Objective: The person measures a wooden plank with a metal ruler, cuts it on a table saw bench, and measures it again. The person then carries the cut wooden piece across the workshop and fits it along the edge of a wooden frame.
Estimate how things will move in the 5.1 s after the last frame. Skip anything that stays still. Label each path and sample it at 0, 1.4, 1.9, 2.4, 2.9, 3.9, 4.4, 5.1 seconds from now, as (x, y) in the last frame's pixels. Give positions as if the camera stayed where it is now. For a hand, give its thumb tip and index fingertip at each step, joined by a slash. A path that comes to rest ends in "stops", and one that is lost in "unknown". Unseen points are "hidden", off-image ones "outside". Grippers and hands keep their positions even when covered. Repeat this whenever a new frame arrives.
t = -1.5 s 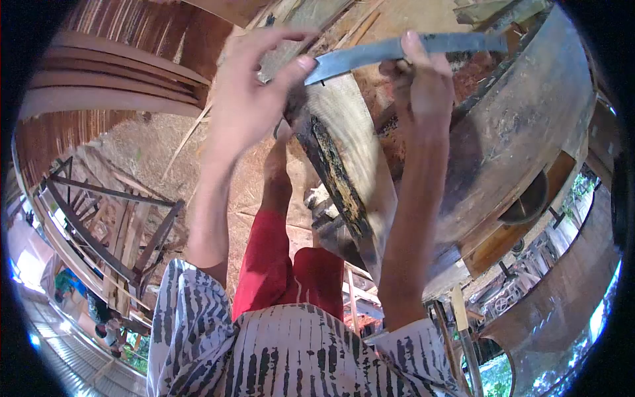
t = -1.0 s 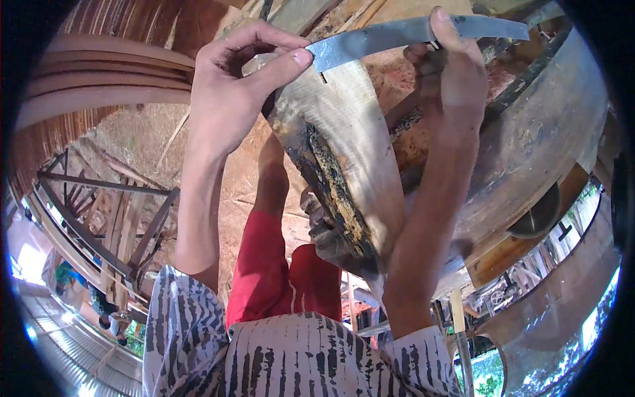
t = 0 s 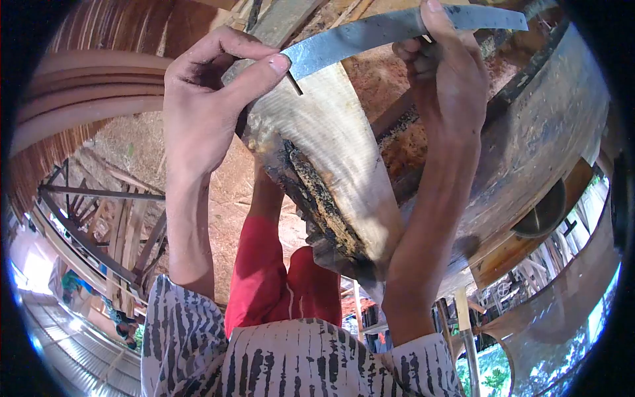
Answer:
metal ruler: (407, 23) (408, 25) (408, 26) (552, 183) outside outside outside (464, 395)
pale wooden plank with dark bark patch: (332, 179) (333, 182) (335, 183) (461, 304) (418, 322) (406, 287) (407, 278) (406, 263)
left hand: (281, 66)/(272, 59) (279, 67)/(269, 61) (281, 65)/(272, 60) (328, 65)/(294, 26) (419, 284)/(425, 269) (406, 265)/(422, 255) (405, 264)/(421, 252) (471, 248)/(479, 228)
right hand: (441, 1)/(430, 15) (429, 9)/(422, 25) (435, 7)/(430, 19) (553, 201)/(540, 192) outside outside outside/(466, 396) (519, 253)/(514, 250)

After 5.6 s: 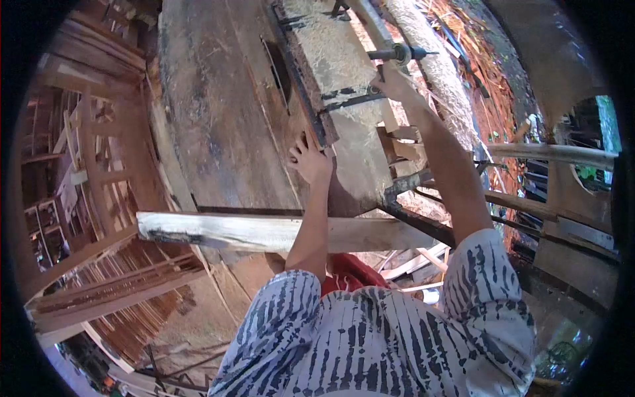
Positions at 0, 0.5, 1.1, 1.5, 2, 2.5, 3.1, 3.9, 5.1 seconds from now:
table saw guide fence: (301, 74) (301, 74) (301, 74) (306, 90) (303, 94) (304, 95) (305, 82) stops
right hand: (377, 79)/(382, 69) (382, 92)/(375, 67) (336, 73)/(345, 82) (337, 97)/(341, 111) (333, 93)/(336, 106) (332, 88)/(337, 101) (376, 81)/(391, 77) (378, 84)/(388, 77) (392, 66)/(398, 69)

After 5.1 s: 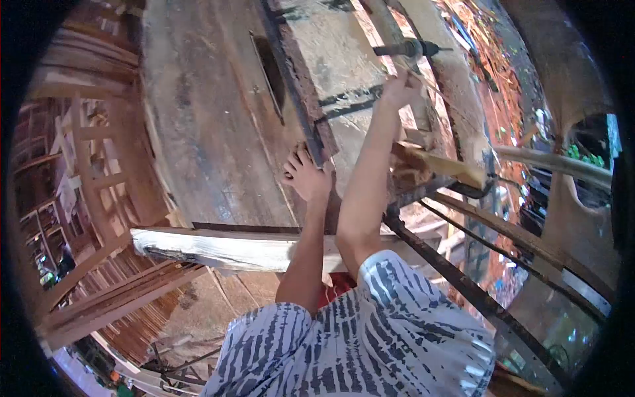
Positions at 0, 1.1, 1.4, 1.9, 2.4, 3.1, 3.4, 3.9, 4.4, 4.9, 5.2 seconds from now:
pale wooden plank with dark bark patch: (273, 252) (305, 275) (329, 301) (334, 296) (335, 309) (336, 300) (345, 291) (341, 284) (337, 274) (333, 262) (331, 256)
dark metal locking lever: (395, 81) hidden hidden hidden hidden hidden hidden hidden hidden (392, 103) (392, 103)
left hand: (327, 162)/(299, 146) (327, 287)/(328, 281) (334, 325)/(333, 317) (337, 315)/(336, 309) (324, 323)/(343, 314) (324, 307)/(318, 289) (329, 287)/(308, 276) (326, 271)/(305, 257) (321, 259)/(299, 243) (313, 242)/(291, 226) (311, 235)/(288, 218)
right hand: (402, 67)/(408, 71) (386, 306)/(392, 298) (377, 354)/(385, 340) (373, 354)/(374, 350) (373, 365)/(376, 359) (384, 359)/(383, 354) (379, 352)/(377, 348) (379, 349)/(374, 344) (378, 345)/(371, 339) (378, 339)/(371, 333) (377, 336)/(371, 331)

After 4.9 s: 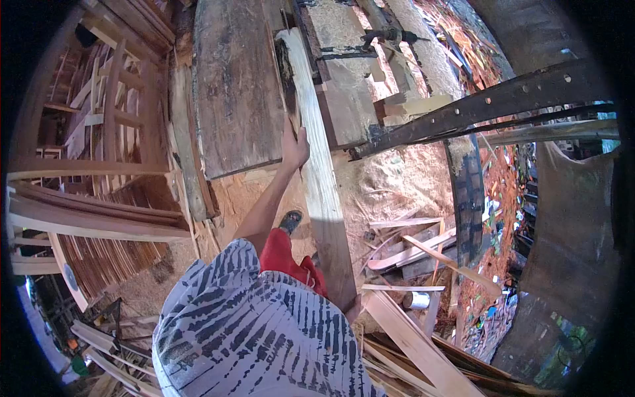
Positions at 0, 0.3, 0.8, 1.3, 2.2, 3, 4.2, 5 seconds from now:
pale wooden plank with dark bark patch: (317, 169) (316, 162) (313, 150) (319, 177) (274, 190) (225, 149) (170, 136) (139, 129)
left hand: (302, 128)/(286, 113) (301, 122)/(284, 108) (297, 106)/(281, 94) (303, 131)/(286, 116) (258, 176)/(232, 157) (236, 157)/(210, 138) (131, 129)/(135, 134) (123, 127)/(123, 133)
right hand: (363, 294)/(355, 290) (361, 290)/(355, 287) (359, 279)/(353, 276) (359, 297)/(354, 295) (359, 243)/(358, 245) (458, 102)/(469, 97) (133, 94)/(137, 88) (128, 111)/(122, 108)

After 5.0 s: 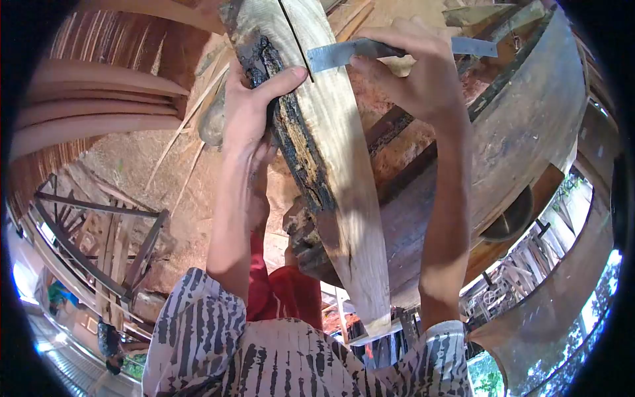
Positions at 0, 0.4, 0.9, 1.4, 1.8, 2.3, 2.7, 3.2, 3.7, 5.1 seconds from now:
metal ruler: (402, 47) (395, 47) (397, 47) (399, 48) (396, 47) (396, 47) (396, 47) (394, 47) (394, 49) outside
pale wooden plank with dark bark patch: (335, 159) (331, 162) (329, 162) (329, 162) (329, 161) (327, 160) (328, 162) (326, 162) (325, 163) (401, 346)
left hand: (304, 72)/(276, 50) (302, 64)/(285, 49) (306, 68)/(286, 52) (301, 75)/(285, 54) (305, 71)/(277, 47) (305, 71)/(273, 47) (305, 71)/(272, 47) (306, 71)/(274, 48) (305, 71)/(275, 47) (407, 378)/(410, 375)
right hand: (359, 63)/(360, 35) (358, 61)/(362, 40) (363, 63)/(365, 39) (364, 63)/(367, 41) (359, 60)/(364, 38) (363, 63)/(361, 36) (363, 64)/(359, 38) (357, 64)/(360, 41) (357, 64)/(363, 45) outside

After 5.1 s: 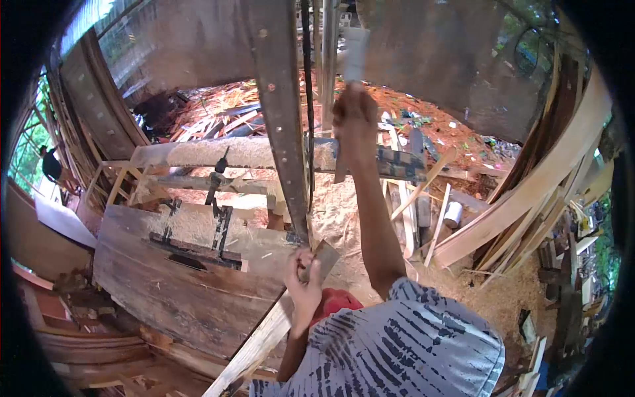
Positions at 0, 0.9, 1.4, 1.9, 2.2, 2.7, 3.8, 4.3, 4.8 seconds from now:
metal ruler: (350, 94) (299, 38) (319, 47) (339, 58) stops
dark metal locking lever: hidden hidden (200, 214) (225, 205) (219, 208) stops
left hand: (313, 260)/(310, 255) (281, 274)/(279, 275) (254, 262)/(241, 277) (242, 263)/(236, 273) (247, 264)/(236, 272) (245, 263)/(237, 272) (246, 264)/(232, 272) (246, 264)/(232, 272) (244, 263)/(237, 273)
right hand: (354, 90)/(339, 104) (298, 50)/(294, 56) (224, 234)/(229, 221) (221, 210)/(224, 204) (220, 205)/(216, 207) (223, 212)/(223, 210) (219, 244)/(223, 246) (218, 243)/(223, 245) (220, 206)/(216, 206)

